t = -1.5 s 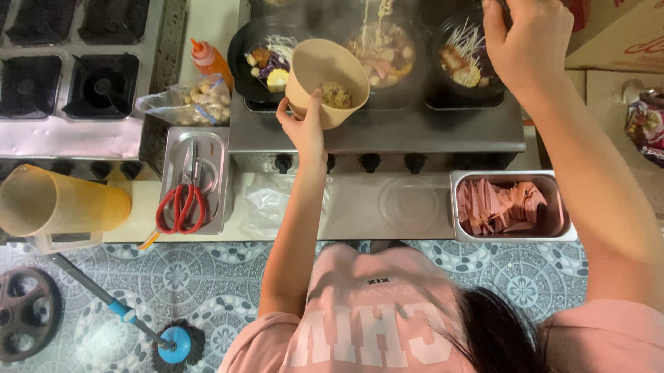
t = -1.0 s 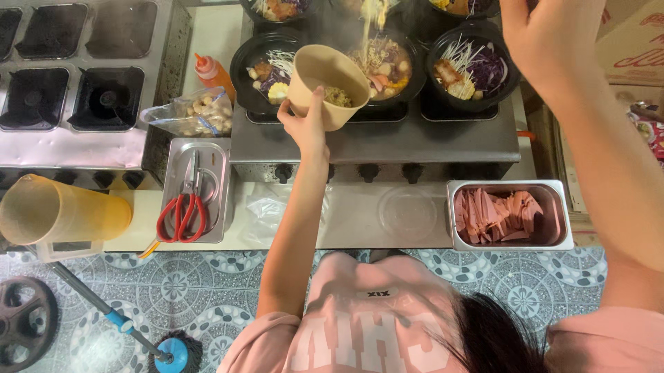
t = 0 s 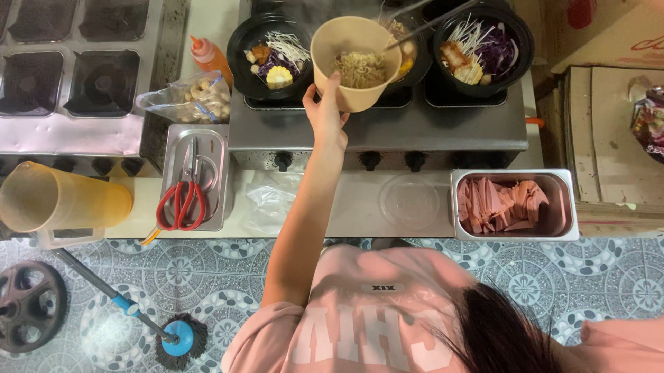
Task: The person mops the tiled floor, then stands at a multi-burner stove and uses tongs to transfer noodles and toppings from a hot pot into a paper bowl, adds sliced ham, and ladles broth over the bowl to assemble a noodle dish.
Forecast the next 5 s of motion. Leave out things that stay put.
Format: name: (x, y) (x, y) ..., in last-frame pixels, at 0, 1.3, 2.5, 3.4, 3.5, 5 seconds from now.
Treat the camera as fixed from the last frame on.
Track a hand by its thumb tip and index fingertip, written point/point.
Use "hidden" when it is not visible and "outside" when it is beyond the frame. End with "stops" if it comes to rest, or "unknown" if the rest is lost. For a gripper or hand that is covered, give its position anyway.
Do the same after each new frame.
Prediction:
brown paper bowl: (356, 62) (347, 70) (351, 68) (341, 76) (343, 77) (365, 102)
cooked yellow noodles: (361, 69) (352, 75) (356, 74) (346, 83) (346, 83) (366, 112)
left hand: (336, 76)/(315, 85) (331, 86)/(310, 95) (326, 87)/(315, 89) (321, 90)/(303, 96) (322, 89)/(303, 96) (338, 121)/(323, 113)
right hand: (503, 37)/(531, 13) (469, 39)/(494, 11) (545, 28)/(540, 20) (525, 44)/(536, 16) (518, 44)/(531, 16) unknown

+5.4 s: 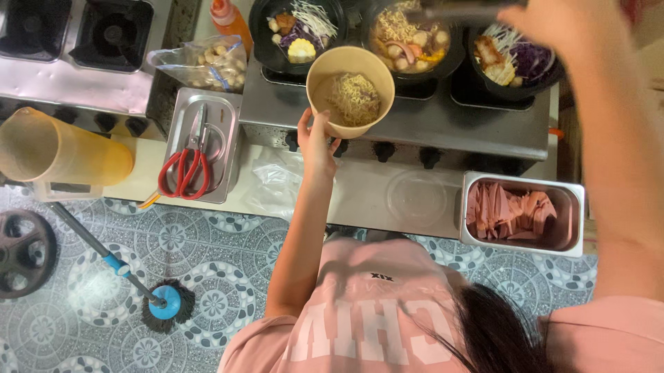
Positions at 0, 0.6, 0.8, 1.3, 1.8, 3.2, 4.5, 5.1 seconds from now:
metal tongs: (465, 12) (451, 34) (446, 22) (427, 48) (423, 48) (433, 40) (464, 55) (452, 37)
right hand: (498, 30)/(526, 15) (470, 49)/(494, 45) (468, 37)/(490, 25) (454, 59)/(471, 46) (445, 62)/(458, 59) (451, 53)/(471, 66) (470, 63)/(467, 83) (471, 62)/(479, 75)

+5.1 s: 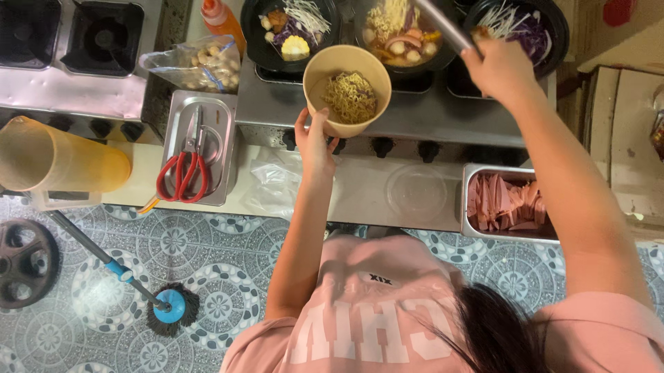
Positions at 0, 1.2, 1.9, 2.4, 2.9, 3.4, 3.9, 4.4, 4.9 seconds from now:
brown paper bowl: (347, 90) (346, 96) (344, 81) (338, 57) (357, 36) (390, 57) (370, 69) (324, 85) (331, 90)
metal tongs: (446, 27) (417, 56) (439, 48) (483, 35) (526, 28) (448, 52) (462, 15) (440, 25) (416, 28)
cooked yellow noodles: (350, 96) (348, 103) (347, 89) (339, 65) (357, 42) (391, 66) (367, 76) (324, 91) (331, 97)
left hand: (323, 111)/(307, 110) (323, 117)/(307, 115) (322, 102)/(303, 101) (324, 72)/(294, 74) (344, 41)/(310, 49) (365, 74)/(342, 72) (344, 90)/(328, 88) (303, 109)/(291, 109) (310, 114)/(297, 113)
right hand: (466, 51)/(474, 64) (431, 73)/(439, 80) (451, 62)/(447, 81) (487, 31)/(481, 52) (522, 3)/(514, 29) (496, 65)/(526, 62) (502, 32)/(532, 15) (475, 37)/(498, 17) (443, 44)/(461, 31)

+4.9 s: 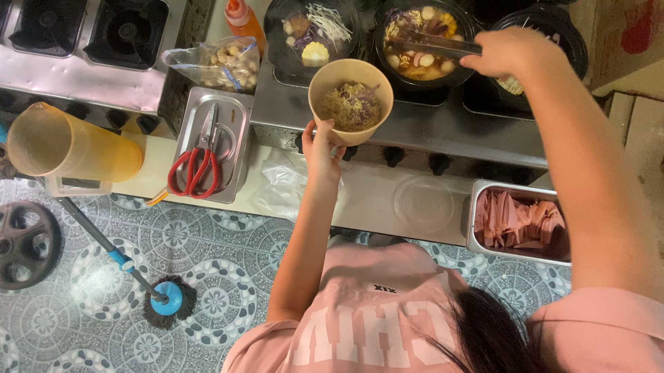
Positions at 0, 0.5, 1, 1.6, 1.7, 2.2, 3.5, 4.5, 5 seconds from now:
brown paper bowl: (351, 100) (361, 96) (358, 90) (361, 67) (362, 60) (388, 42) (343, 55) (353, 43) (379, 52)
metal tongs: (440, 45) (444, 55) (465, 46) (534, 39) (544, 43) (569, 46) (467, 40) (454, 52) (543, 43)
cooked yellow noodles: (351, 107) (360, 102) (356, 96) (359, 72) (359, 65) (390, 45) (342, 58) (349, 45) (373, 50)
left hand: (329, 123)/(315, 120) (339, 117)/(323, 115) (335, 111)/(319, 108) (343, 86)/(316, 85) (346, 73)/(315, 72) (379, 48)/(338, 56) (318, 82)/(317, 74) (326, 65)/(317, 60) (357, 65)/(333, 68)
right hand: (466, 62)/(484, 50) (467, 71)/(478, 84) (485, 74)/(485, 90) (533, 41)/(528, 66) (544, 28)/(534, 52) (574, 25)/(564, 43) (492, 61)/(513, 51) (475, 75)/(472, 92) (550, 44)/(540, 61)

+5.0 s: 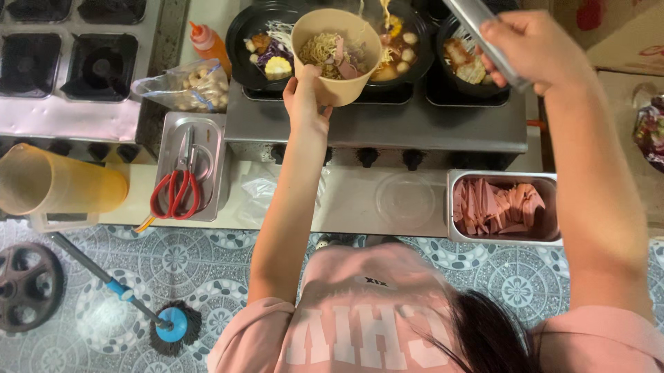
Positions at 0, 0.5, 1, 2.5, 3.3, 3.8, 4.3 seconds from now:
brown paper bowl: (336, 56) (345, 58) (353, 49) (315, 35) (347, 57) (357, 62) (329, 78)
metal tongs: (480, 28) (533, 37) (429, 46) (423, 45) (438, 35) hidden hidden
cooked yellow noodles: (330, 55) (340, 56) (355, 52) (319, 26) (346, 56) (354, 60) (329, 77)
left hand: (315, 70)/(296, 76) (333, 66)/(305, 77) (331, 64)/(313, 67) (276, 37)/(279, 47) (320, 67)/(317, 66) (328, 75)/(314, 75) (303, 96)/(297, 92)
right hand: (486, 28)/(482, 45) (522, 0)/(518, 31) (478, 70)/(501, 56) (442, 67)/(452, 55) (478, 56)/(498, 29) unknown

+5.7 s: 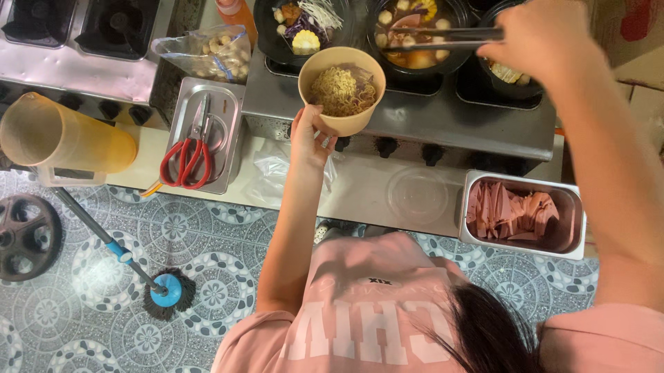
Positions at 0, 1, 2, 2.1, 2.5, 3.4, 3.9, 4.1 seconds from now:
brown paper bowl: (341, 90) (355, 96) (373, 114) (377, 122) (380, 123) (367, 83) (372, 66) (376, 65)
metal tongs: (444, 38) (448, 39) (454, 54) (449, 54) (441, 49) (477, 35) (464, 56) (453, 74)
cooked yellow noodles: (341, 90) (355, 95) (372, 119) (375, 127) (378, 127) (366, 85) (369, 70) (381, 73)
pink cooked ham slices: (407, 23) (407, 23) (407, 23) (407, 23) (412, 20) outside (429, 2) (359, 61)
left hand: (318, 108)/(307, 104) (330, 112)/(316, 109) (344, 141)/(335, 123) (347, 146)/(339, 128) (354, 149)/(341, 133) (347, 106)/(327, 105) (353, 90)/(328, 87) (355, 92)/(333, 85)
right hand: (480, 55)/(506, 35) (476, 68)/(484, 80) (474, 86)/(493, 85) (470, 83)/(491, 83) (465, 75)/(485, 73) (513, 74)/(518, 89) (515, 103)/(522, 100) (491, 105)/(508, 91)

